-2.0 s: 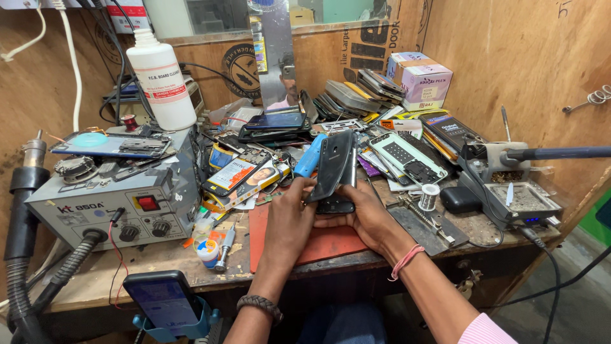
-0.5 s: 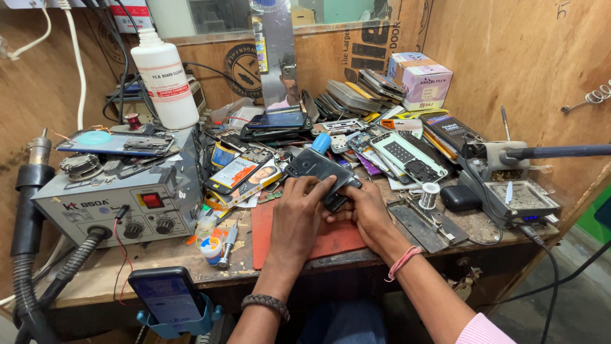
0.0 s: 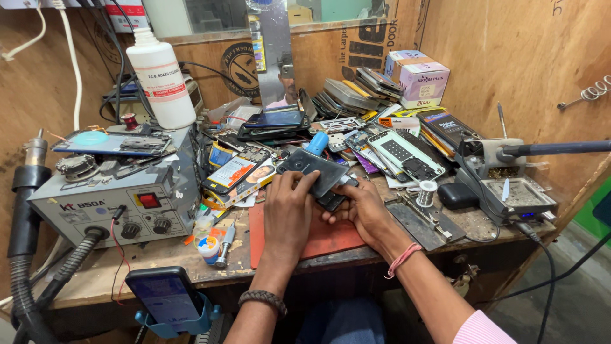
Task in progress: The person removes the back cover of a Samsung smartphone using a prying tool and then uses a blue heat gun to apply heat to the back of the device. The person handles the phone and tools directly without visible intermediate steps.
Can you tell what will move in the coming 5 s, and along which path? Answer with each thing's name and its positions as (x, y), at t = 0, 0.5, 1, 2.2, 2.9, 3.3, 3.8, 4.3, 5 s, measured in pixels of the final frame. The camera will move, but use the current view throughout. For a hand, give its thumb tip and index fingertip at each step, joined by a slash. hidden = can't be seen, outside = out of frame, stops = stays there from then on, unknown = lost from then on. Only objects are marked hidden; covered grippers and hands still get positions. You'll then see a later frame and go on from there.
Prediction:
black phone back cover: (313, 172) (332, 176) (334, 188) (325, 182) (330, 186) (324, 181) (319, 178) (322, 180) (330, 184)
smartphone body with silver interior: (337, 191) (343, 189) (339, 191) (330, 185) (334, 189) (328, 184) (323, 181) (326, 183) (334, 187)
left hand: (308, 196)/(315, 172) (323, 208)/(319, 158) (336, 215)/(321, 161) (330, 198)/(308, 174) (345, 205)/(314, 170) (337, 195)/(306, 168) (335, 191)/(304, 167) (338, 195)/(303, 168) (333, 191)/(304, 166)
right hand: (337, 184)/(329, 184) (357, 174)/(348, 181) (360, 167)/(344, 177) (357, 162)/(328, 168) (363, 168)/(330, 173) (352, 157)/(321, 173) (349, 164)/(317, 168) (358, 163)/(320, 167) (362, 165)/(332, 175)

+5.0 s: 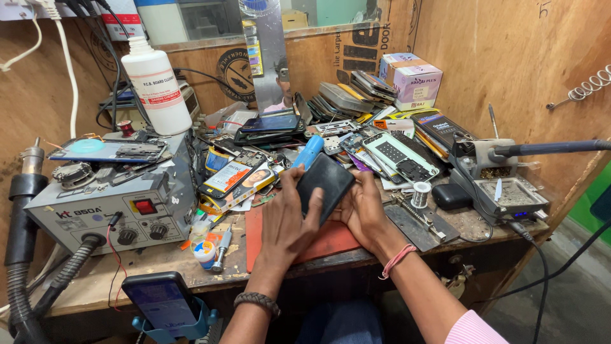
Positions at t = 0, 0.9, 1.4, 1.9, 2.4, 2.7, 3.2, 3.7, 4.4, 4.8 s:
black phone back cover: (324, 186) (314, 181) (309, 179) (311, 175) (306, 166) (310, 169) (313, 169) stops
smartphone body with silver interior: (327, 189) (319, 183) (314, 182) (317, 178) (314, 168) (318, 167) (322, 168) stops
left hand: (326, 194)/(298, 169) (330, 193)/(292, 172) (326, 187)/(296, 176) (325, 181)/(299, 171) (314, 178)/(294, 162) (317, 183)/(302, 168) (317, 183)/(309, 173) (320, 184)/(311, 177) (320, 189)/(309, 181) (316, 191)/(308, 186)
right hand: (355, 167)/(325, 177) (341, 166)/(312, 179) (329, 172)/(310, 183) (328, 168)/(313, 185) (316, 165)/(297, 190) (325, 170)/(302, 186) (324, 165)/(305, 185) (330, 167)/(301, 183) (334, 168)/(306, 180) (332, 165)/(304, 178)

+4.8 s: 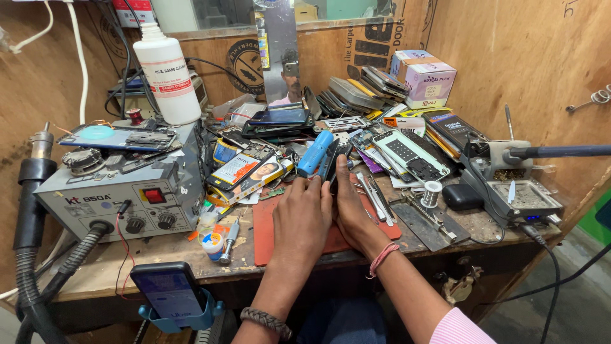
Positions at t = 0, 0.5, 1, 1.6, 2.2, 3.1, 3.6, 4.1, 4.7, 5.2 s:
black phone back cover: (327, 162) (328, 164) (329, 164) (330, 164) (332, 178) (339, 183) (304, 166) stops
smartphone body with silver interior: (334, 167) (334, 168) (336, 169) (336, 171) (338, 191) (342, 195) (336, 182) stops
left hand: (328, 186)/(319, 181) (327, 188)/(320, 180) (326, 190)/(320, 178) (323, 193)/(321, 176) (323, 213)/(323, 184) (315, 220)/(324, 184) (291, 193)/(284, 169) (282, 191)/(281, 175) (286, 185)/(272, 170) (256, 179)/(278, 174)
right hand: (344, 160)/(315, 173) (343, 160)/(315, 179) (344, 159)/(316, 177) (345, 158)/(319, 178) (357, 161)/(324, 172) (357, 163)/(332, 169) (364, 157)/(334, 156) (339, 158)/(321, 161) (321, 188)/(326, 171) (320, 187)/(325, 169)

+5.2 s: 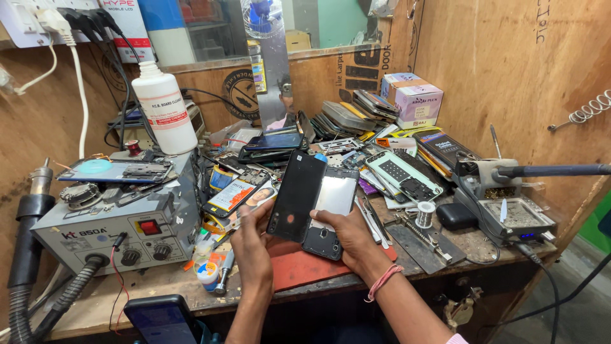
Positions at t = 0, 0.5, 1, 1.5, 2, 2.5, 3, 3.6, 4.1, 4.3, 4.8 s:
black phone back cover: (297, 195) (264, 194) (283, 203) (247, 179) (248, 197) (260, 197) (252, 196) (264, 194) (276, 187) (274, 185) (282, 179)
smartphone body with silver interior: (332, 210) (335, 208) (340, 211) (332, 206) (306, 221) (296, 229) stops
blue handheld tool with metal tip: (321, 158) (321, 158) (321, 158) (321, 158) (321, 158) (321, 158) (283, 178) (309, 158) (337, 244) (345, 249) (324, 259)
left hand: (250, 208)/(272, 202) (252, 218)/(260, 209) (265, 218)/(255, 203) (231, 202)/(219, 188) (249, 216)/(246, 209) (255, 215)/(254, 207) (266, 213)/(251, 205) (261, 210)/(262, 209) (272, 201)/(270, 196) (266, 193)/(267, 189) (260, 194)/(269, 199)
right hand: (313, 214)/(318, 195) (331, 194)/(320, 191) (361, 186)/(340, 184) (348, 194)/(337, 199) (315, 213)/(336, 200) (314, 222)/(333, 212) (289, 174)/(315, 172) (335, 144)/(335, 153) (353, 216)/(353, 226) (358, 215)/(356, 233) (343, 239)/(346, 239)

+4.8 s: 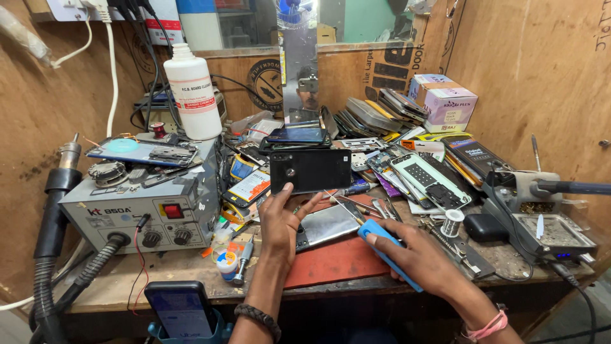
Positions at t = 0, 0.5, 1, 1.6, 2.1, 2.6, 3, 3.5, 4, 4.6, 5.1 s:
black phone back cover: (310, 171) (317, 171) (326, 173) (330, 174) (328, 174) (331, 175) (269, 176) (279, 168) (295, 167) (288, 165) (287, 164)
blue handheld tool with metal tip: (390, 252) (383, 242) (376, 246) (372, 245) (375, 246) (378, 246) (377, 237) (375, 239) (371, 239) stops
left hand: (287, 184)/(295, 190) (288, 185)/(302, 178) (295, 183)/(312, 182) (298, 185)/(316, 184) (299, 185)/(316, 185) (295, 187)/(307, 190) (294, 189)/(304, 192) (295, 193)/(294, 189) (301, 191)/(300, 186) (296, 190)/(295, 182) (294, 188)/(294, 181)
right hand: (369, 237)/(370, 237) (368, 239)/(372, 222) (362, 250)/(368, 235) (360, 252)/(361, 231) (361, 251)/(365, 237) (364, 249)/(366, 230) (365, 243)/(371, 220) (362, 246)/(367, 219) (362, 246)/(366, 221) (362, 248)/(365, 221) (359, 250)/(363, 227)

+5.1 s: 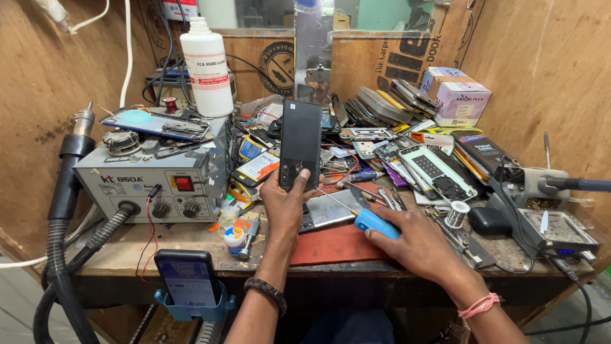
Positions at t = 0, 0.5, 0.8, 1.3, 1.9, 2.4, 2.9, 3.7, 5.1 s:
left hand: (306, 170)/(306, 163) (306, 171)/(306, 162) (306, 170)/(306, 163) (307, 171)/(307, 164) (301, 168)/(307, 164) (292, 166)/(311, 164) (296, 167)/(311, 162) (294, 167)/(309, 162) (300, 166)/(314, 163)

